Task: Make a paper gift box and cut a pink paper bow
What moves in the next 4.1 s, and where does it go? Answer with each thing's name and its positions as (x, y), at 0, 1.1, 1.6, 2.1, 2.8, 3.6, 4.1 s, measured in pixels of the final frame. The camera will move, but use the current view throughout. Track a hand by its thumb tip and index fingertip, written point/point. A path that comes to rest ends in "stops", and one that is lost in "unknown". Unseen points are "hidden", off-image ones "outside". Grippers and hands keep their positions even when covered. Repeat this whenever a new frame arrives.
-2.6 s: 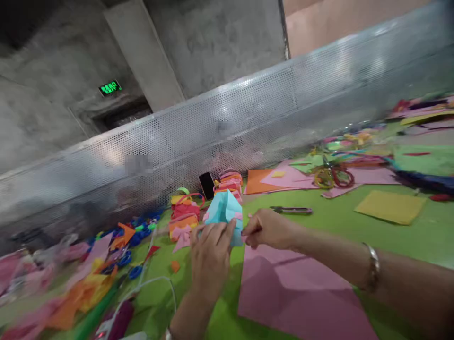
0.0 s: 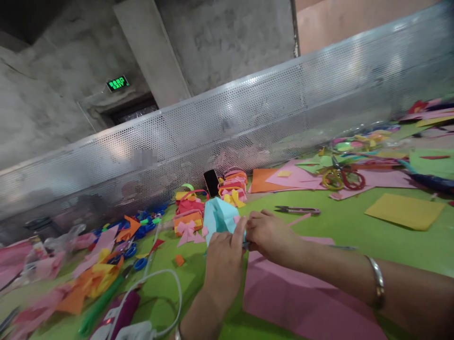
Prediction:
light blue folded paper box: (222, 222) (226, 266) (239, 276) (248, 275) (249, 280) (260, 271) (266, 264)
narrow pink paper strip: (294, 223) (257, 227) (259, 229) (258, 232) (257, 223) (253, 225) (245, 221)
dark blue hot glue gun: (434, 183) (434, 183) (434, 183) (355, 170) (268, 241) (272, 242) (282, 193)
left hand: (234, 243)/(243, 219) (217, 228)/(212, 229) (222, 235)/(222, 239) (227, 234)/(227, 246) (231, 237)/(227, 254) (230, 254)/(240, 248) (241, 257)/(251, 259)
right hand: (249, 242)/(251, 245) (266, 229)/(251, 221) unknown

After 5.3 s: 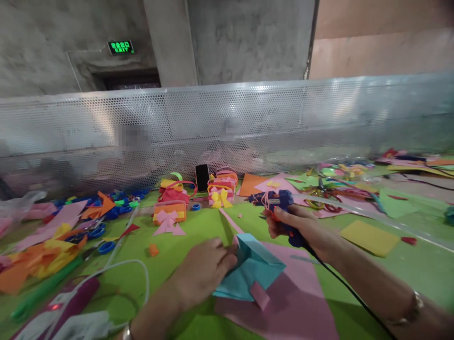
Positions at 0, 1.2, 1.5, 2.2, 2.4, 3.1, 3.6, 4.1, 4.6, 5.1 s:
light blue folded paper box: (250, 269) (214, 247) (213, 249) (211, 252) (209, 255) (221, 225) (221, 212) (222, 214) (222, 212) (220, 220)
narrow pink paper strip: (231, 222) (228, 213) (234, 211) (248, 205) (249, 207) (281, 197) (274, 199) (278, 207) (281, 198) (276, 198)
dark blue hot glue gun: (279, 205) (276, 212) (322, 205) (400, 218) stops
left hand: (237, 255)/(237, 260) (201, 237)/(206, 223) unknown
right hand: (271, 209)/(267, 216) (264, 226)/(269, 227) (321, 224)/(315, 213) (275, 231)/(267, 222) (224, 247)/(229, 254) (239, 222)/(246, 236) (238, 223)/(243, 233) (235, 226)/(252, 241) (246, 215)/(249, 219) (244, 216)/(251, 227)

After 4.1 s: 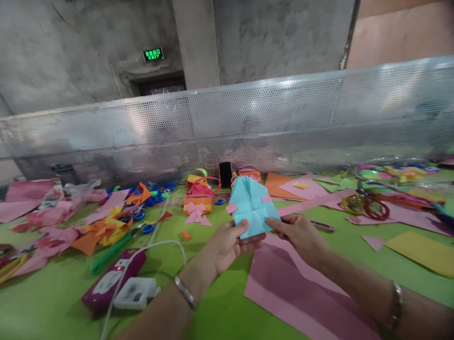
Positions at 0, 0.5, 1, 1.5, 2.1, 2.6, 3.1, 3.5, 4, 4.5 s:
light blue folded paper box: (250, 207) (250, 205) (249, 212) (252, 214) (255, 219) (255, 220) (244, 205) (252, 197) (251, 201) (261, 217)
narrow pink paper strip: (312, 204) (315, 195) (310, 195) (319, 201) (307, 226) (267, 250) (236, 230) (242, 212) (239, 219) (243, 220)
left hand: (250, 220)/(257, 222) (248, 218)/(252, 215) (267, 241)/(265, 211) (271, 240)/(269, 216) (272, 239)/(270, 219) (272, 243)/(263, 214) (262, 230)/(256, 210) (258, 222)/(247, 202) (251, 217)/(244, 214) (240, 209)/(239, 213)
right hand: (265, 219)/(281, 235) (275, 210)/(277, 215) (273, 211)/(279, 222) (276, 208)/(275, 214) (278, 209)/(267, 213) (275, 214)/(267, 213) (269, 211)/(272, 213) (273, 213)/(280, 216) (268, 219)/(274, 224) (263, 240)/(271, 240)

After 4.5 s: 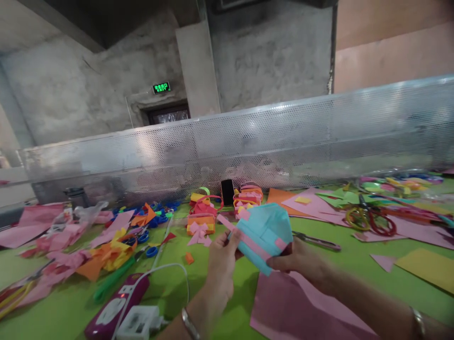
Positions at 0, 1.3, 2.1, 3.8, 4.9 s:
light blue folded paper box: (264, 236) (250, 261) (262, 295) hidden (265, 243)
narrow pink paper strip: (247, 240) (237, 247) (243, 271) hidden (268, 232)
small thread snips with black blades: (317, 242) (317, 242) (287, 234) (277, 256) (302, 237)
left hand: (242, 228)/(242, 233) (248, 237)/(244, 238) (257, 253)/(251, 260) unknown
right hand: (268, 261)/(276, 262) (389, 212)/(380, 219) (290, 236)/(287, 250) (271, 252)/(296, 276) (275, 249)/(279, 259)

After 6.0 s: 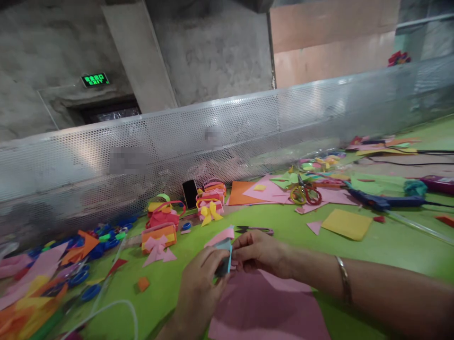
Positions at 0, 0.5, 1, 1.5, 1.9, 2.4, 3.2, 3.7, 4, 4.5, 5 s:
light blue folded paper box: (222, 252) (223, 253) (220, 257) (218, 244) (218, 242) (218, 242) (220, 249) (215, 246) (212, 244) (203, 246) (193, 260)
narrow pink paper strip: (220, 236) (221, 236) (220, 241) (217, 243) (217, 232) (216, 238) (218, 245) (211, 236) (208, 234) (200, 234) (192, 244)
dark blue hot glue gun: (377, 200) (377, 200) (377, 200) (377, 200) (377, 200) (377, 200) (377, 200) (374, 196) (372, 194) (359, 149) (244, 229)
left hand: (226, 268)/(231, 259) (227, 269)/(232, 262) (225, 269)/(236, 257) (219, 250)/(196, 230) (212, 251)/(209, 243) (220, 253)/(209, 236) (229, 261)/(218, 241) (223, 258)/(215, 242) (223, 260)/(210, 242) (207, 251)/(205, 239) (198, 263)/(194, 251)
right hand: (232, 263)/(231, 263) (233, 263)/(231, 260) (242, 266)/(235, 260) (248, 255)/(240, 252) (244, 251)/(239, 248) (245, 251)/(243, 253) (254, 251)/(254, 255) (289, 181)/(291, 187) (369, 193)/(368, 187) (339, 153)/(326, 166) (241, 242)/(245, 244)

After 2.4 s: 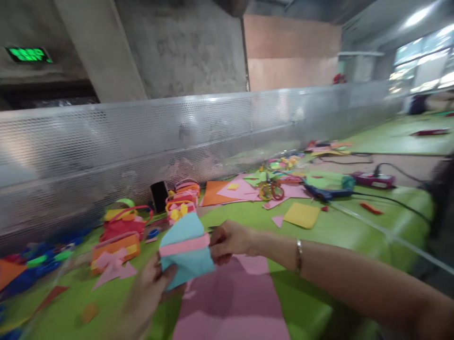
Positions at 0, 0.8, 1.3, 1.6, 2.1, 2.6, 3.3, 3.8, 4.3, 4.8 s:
light blue folded paper box: (186, 250) (188, 258) (183, 256) (180, 253) (168, 257) (158, 275) (165, 272) stops
narrow pink paper strip: (184, 246) (185, 254) (179, 244) (176, 243) (164, 244) (158, 256) (163, 256) stops
dark blue hot glue gun: (323, 194) (323, 194) (322, 191) (322, 190) (309, 152) (207, 236) (206, 243) (209, 243) stops
left hand: (188, 262)/(178, 244) (195, 271)/(188, 249) (191, 267)/(184, 250) (191, 269)/(179, 251) (171, 263)/(171, 249) (164, 277)/(160, 264) (167, 275)/(162, 265) stops
right hand: (215, 256)/(213, 258) (224, 254)/(223, 259) (257, 182)/(259, 187) (320, 189)/(320, 184) (296, 156)/(287, 167) (211, 247)/(216, 248) (204, 255)/(218, 257) (204, 258)/(214, 256) stops

